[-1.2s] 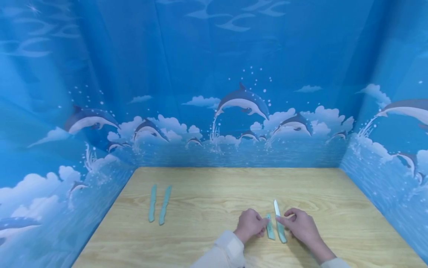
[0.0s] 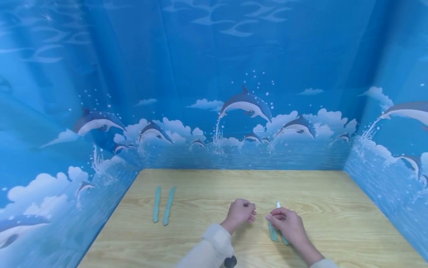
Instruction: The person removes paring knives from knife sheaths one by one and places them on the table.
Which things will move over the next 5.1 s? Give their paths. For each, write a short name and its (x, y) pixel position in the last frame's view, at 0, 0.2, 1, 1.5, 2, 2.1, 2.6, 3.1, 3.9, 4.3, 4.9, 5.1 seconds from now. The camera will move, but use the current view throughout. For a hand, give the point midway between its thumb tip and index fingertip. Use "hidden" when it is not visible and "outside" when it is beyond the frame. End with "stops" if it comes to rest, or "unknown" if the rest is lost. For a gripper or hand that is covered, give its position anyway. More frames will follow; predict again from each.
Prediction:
left hand: (255, 208) (249, 207) (223, 201) (211, 199) (195, 196) (195, 196) (189, 198) (184, 198) (178, 198) (173, 199) stops
right hand: (268, 215) (267, 215) (258, 217) (255, 217) (251, 216) (250, 217) (245, 218) (240, 220) (236, 221) (232, 222) (226, 223) (224, 223)

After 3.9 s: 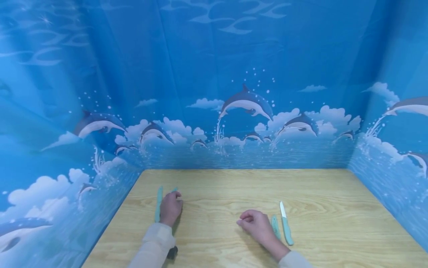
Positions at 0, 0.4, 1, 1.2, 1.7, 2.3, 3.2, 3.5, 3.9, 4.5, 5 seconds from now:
mint-handled paring knife: hidden hidden hidden hidden hidden hidden (182, 210) (185, 209) (191, 209) (199, 209) (203, 208)
mint green knife sheath: (175, 192) (175, 192) (174, 193) (174, 194) (175, 194) (177, 195) (181, 193) (183, 192) (188, 192) (195, 192) (200, 192)
left hand: (180, 198) (175, 199) (173, 201) (172, 201) (172, 199) (172, 201) (178, 194) (180, 192) (185, 190) (194, 192) (199, 192)
right hand: (238, 221) (234, 222) (228, 223) (226, 223) (224, 223) (220, 224) (216, 224) (214, 224) (212, 223) stops

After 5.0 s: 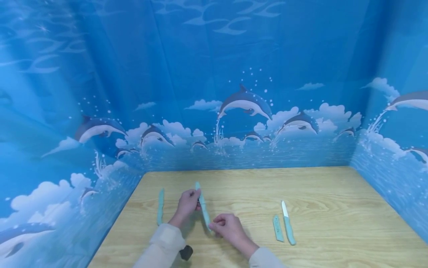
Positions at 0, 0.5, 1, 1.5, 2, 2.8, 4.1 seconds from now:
mint-handled paring knife: (204, 209) (207, 210) (210, 209) (214, 211) (218, 213) (225, 213) (239, 213)
mint green knife sheath: (199, 193) (203, 192) (205, 193) (209, 194) (214, 195) (223, 195) (238, 195)
left hand: (199, 194) (204, 193) (205, 194) (210, 195) (215, 197) (223, 195) (238, 195)
right hand: (210, 225) (209, 226) (211, 223) (214, 221) (217, 220) (224, 218) (237, 219)

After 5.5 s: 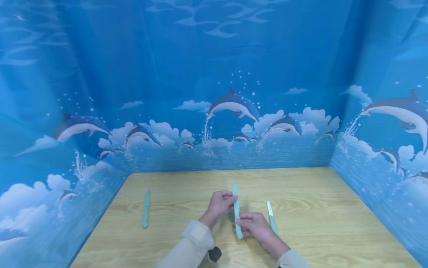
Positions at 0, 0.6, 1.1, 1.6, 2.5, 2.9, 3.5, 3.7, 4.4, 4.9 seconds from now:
mint-handled paring knife: (237, 214) (234, 213) (233, 214) (231, 214) (230, 215) (230, 216) (229, 216) (229, 216) (229, 217) (227, 219)
mint green knife sheath: (236, 196) (232, 195) (231, 195) (231, 195) (228, 195) (228, 195) (227, 195) (226, 195) stops
left hand: (236, 197) (233, 196) (231, 196) (230, 196) (228, 195) (227, 195) (226, 194) stops
right hand: (235, 219) (233, 219) (231, 219) (230, 219) (228, 222) (228, 223) (228, 223) (228, 222) (228, 224) (226, 226)

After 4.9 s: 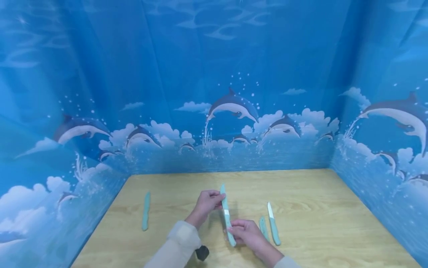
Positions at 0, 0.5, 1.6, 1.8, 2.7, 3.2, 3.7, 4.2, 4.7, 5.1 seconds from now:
right hand: (227, 227) (227, 227) (227, 230) (228, 230) (227, 230) (227, 230) (227, 232) stops

